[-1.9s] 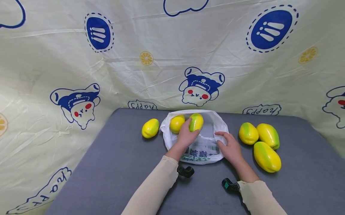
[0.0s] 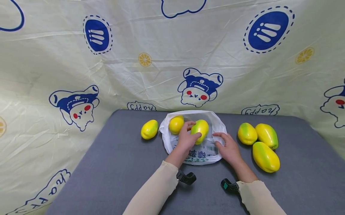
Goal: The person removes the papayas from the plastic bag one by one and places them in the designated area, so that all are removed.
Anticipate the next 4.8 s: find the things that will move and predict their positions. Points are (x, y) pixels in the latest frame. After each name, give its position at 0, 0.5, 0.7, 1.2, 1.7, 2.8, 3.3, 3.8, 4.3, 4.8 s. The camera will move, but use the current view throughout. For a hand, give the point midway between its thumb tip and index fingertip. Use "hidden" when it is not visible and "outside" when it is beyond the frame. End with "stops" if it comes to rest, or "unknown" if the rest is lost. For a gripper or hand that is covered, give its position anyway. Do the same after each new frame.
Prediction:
yellow-green papaya: (199, 131) (189, 127) (175, 119) (152, 112) (136, 120) (136, 127) stops
left hand: (204, 128) (191, 123) (178, 117) (155, 112) (139, 118) (140, 124) (142, 113) (174, 113) (186, 119) (184, 119)

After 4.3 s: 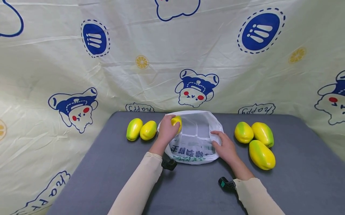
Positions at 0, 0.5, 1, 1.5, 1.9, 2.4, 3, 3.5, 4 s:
yellow papaya: (175, 124) (175, 125) (176, 124) (175, 124) (173, 124) (160, 129) (139, 142) (133, 149) (134, 148)
left hand: (183, 119) (181, 119) (183, 121) (181, 121) (177, 122) (165, 129) (145, 141) (138, 147) (138, 147)

